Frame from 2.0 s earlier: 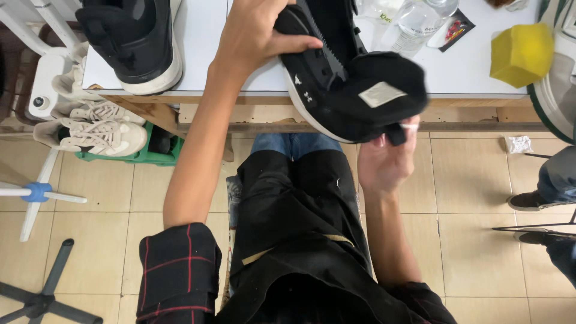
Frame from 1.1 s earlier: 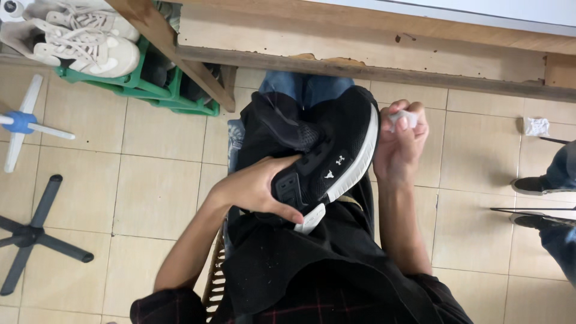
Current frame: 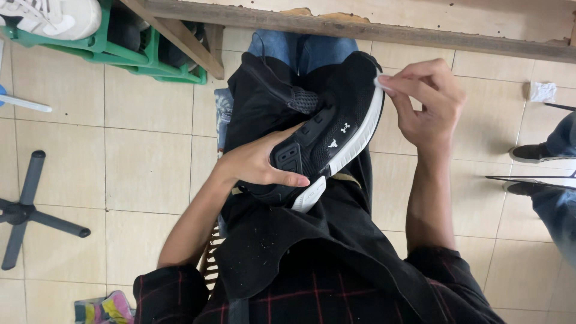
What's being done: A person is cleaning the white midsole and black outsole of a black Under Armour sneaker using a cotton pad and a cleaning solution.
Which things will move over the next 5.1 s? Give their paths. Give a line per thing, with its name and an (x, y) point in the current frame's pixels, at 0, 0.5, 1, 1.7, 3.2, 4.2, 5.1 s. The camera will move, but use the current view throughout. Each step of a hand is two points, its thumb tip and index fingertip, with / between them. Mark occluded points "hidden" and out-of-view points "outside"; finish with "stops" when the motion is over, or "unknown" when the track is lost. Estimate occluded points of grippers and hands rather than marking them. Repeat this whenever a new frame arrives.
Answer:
black Under Armour sneaker with white midsole: (326, 135) (314, 128) (309, 123) (298, 122) (284, 120) (275, 124) (325, 122)
white cotton pad: (382, 82) (346, 137) (341, 116) (335, 131) (297, 195) (295, 186) (371, 148)
left hand: (306, 188)/(321, 128) (303, 179)/(315, 120) (299, 173)/(307, 114) (287, 161)/(292, 109) (288, 143)/(285, 103) (274, 138)/(273, 113) (331, 156)/(304, 139)
right hand: (384, 83)/(383, 84) (351, 138)/(346, 145) (346, 117)/(341, 120) (335, 135)/(336, 135) (298, 192)/(292, 198) (299, 191)/(290, 191) (370, 159)/(368, 154)

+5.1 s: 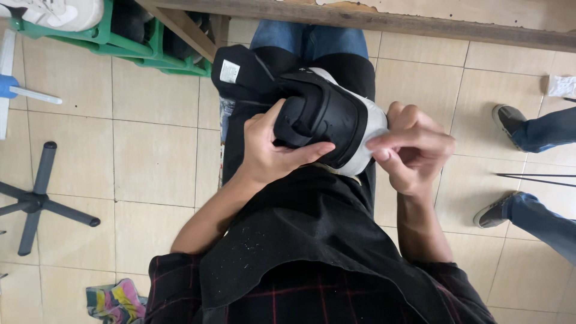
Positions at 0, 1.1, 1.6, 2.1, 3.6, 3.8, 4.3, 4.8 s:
black Under Armour sneaker with white midsole: (326, 117) (303, 99) (308, 99) (296, 99) stops
white cotton pad: (373, 144) (347, 88) (354, 79) (336, 104) (316, 131) (320, 150) (321, 161) (324, 176)
left hand: (332, 152)/(304, 135) (299, 93)/(273, 49) (303, 91)/(283, 49) (275, 83)/(262, 46) (300, 86)/(268, 53) (302, 80)/(268, 54) (302, 80)/(267, 58) (303, 81)/(268, 63)
right hand: (372, 156)/(370, 150) (344, 106)/(343, 94) (348, 101)/(349, 92) (340, 119)/(338, 111) (319, 136)/(318, 132) (323, 157)/(320, 151) (326, 167)/(322, 162) (329, 183)/(324, 181)

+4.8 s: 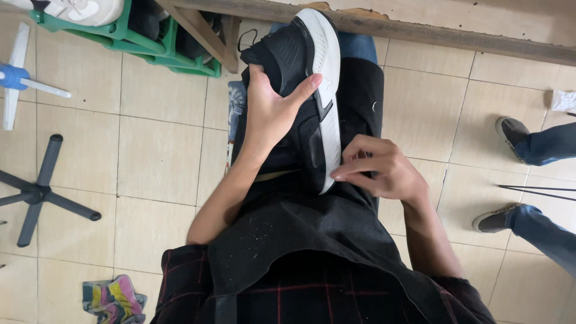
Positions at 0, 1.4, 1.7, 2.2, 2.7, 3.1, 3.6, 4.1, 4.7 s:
white cotton pad: (334, 176) (343, 130) (326, 149) (328, 130) (326, 179) (326, 163) (327, 142) (322, 126) (361, 154)
left hand: (318, 82)/(283, 64) (319, 82)/(279, 57) (317, 80)/(279, 58) (317, 75)/(282, 59) (312, 72)/(280, 57) (305, 71)/(276, 61) (310, 80)/(283, 56) (305, 78)/(278, 60) (279, 77)/(275, 62)
right hand: (338, 183)/(333, 181) (347, 140)/(346, 136) (331, 154)/(328, 152) (332, 136)/(328, 133) (327, 191)/(324, 188) (328, 173)/(326, 168) (329, 148)/(327, 145) (323, 128)/(322, 128) (366, 164)/(367, 163)

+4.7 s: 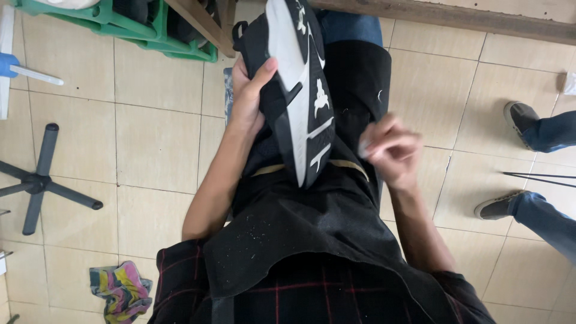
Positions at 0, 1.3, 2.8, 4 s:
black Under Armour sneaker with white midsole: (295, 88) (300, 94) stops
white cotton pad: (364, 148) (290, 138) (348, 123) (318, 178)
left hand: (276, 65)/(272, 47) (273, 76)/(288, 61) (272, 90)/(287, 73) (274, 83)/(284, 65)
right hand: (369, 159)/(370, 158) (292, 142)/(288, 140) (353, 127)/(356, 132) (321, 188)/(323, 193)

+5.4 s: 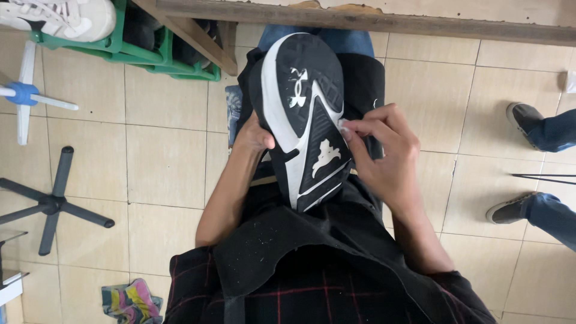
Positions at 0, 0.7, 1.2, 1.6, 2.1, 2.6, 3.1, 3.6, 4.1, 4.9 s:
black Under Armour sneaker with white midsole: (301, 119) (344, 131) (311, 105) outside outside outside stops
white cotton pad: (343, 125) (414, 101) (417, 109) (396, 4) outside (329, 26) (331, 48) (350, 59) outside outside
left hand: (285, 153)/(302, 92) (375, 195)/(317, 164) (386, 255)/(266, 226) (369, 60)/(286, 32) outside (333, 72)/(333, 43) (334, 80)/(327, 63) (346, 73)/(344, 62) outside outside
right hand: (344, 134)/(346, 130) (414, 118)/(417, 103) (417, 125)/(422, 111) (399, 23)/(399, 20) outside (347, 40)/(347, 22) (337, 62)/(356, 33) (369, 56)/(380, 48) unknown

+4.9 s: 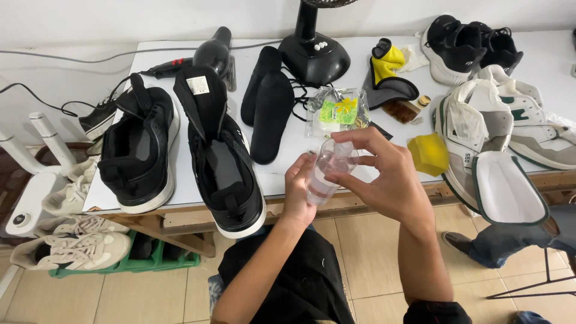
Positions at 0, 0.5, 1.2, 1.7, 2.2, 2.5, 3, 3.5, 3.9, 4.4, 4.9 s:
white cotton pad: (311, 155) (306, 156) (312, 158) (310, 157) (311, 162) (317, 167) (322, 169) (320, 170) (322, 170) (318, 175) (312, 182)
clear plastic bottle of cleaning solution: (329, 169) (325, 178) (326, 181) (326, 181) (362, 180) (349, 175) (367, 170) (365, 170) (368, 170) (362, 187) (359, 155)
left hand: (315, 162)/(320, 162) (308, 165)/(310, 169) (313, 167)/(313, 168) (311, 167)/(311, 171) (319, 168)/(316, 164) (326, 177)/(323, 168) (324, 178)/(327, 169) (322, 180)/(325, 170) (325, 180)/(327, 171) (326, 185)/(326, 180) (321, 191)/(317, 179)
right hand: (328, 180)/(336, 144) (355, 168)/(344, 160) (359, 166)/(374, 177) (361, 160)/(341, 158) (336, 200)/(385, 149) (352, 187)/(343, 156) (373, 173)/(336, 162) (375, 171)/(337, 164) (370, 165)/(334, 166) (346, 207)/(364, 172) (338, 167)/(376, 137)

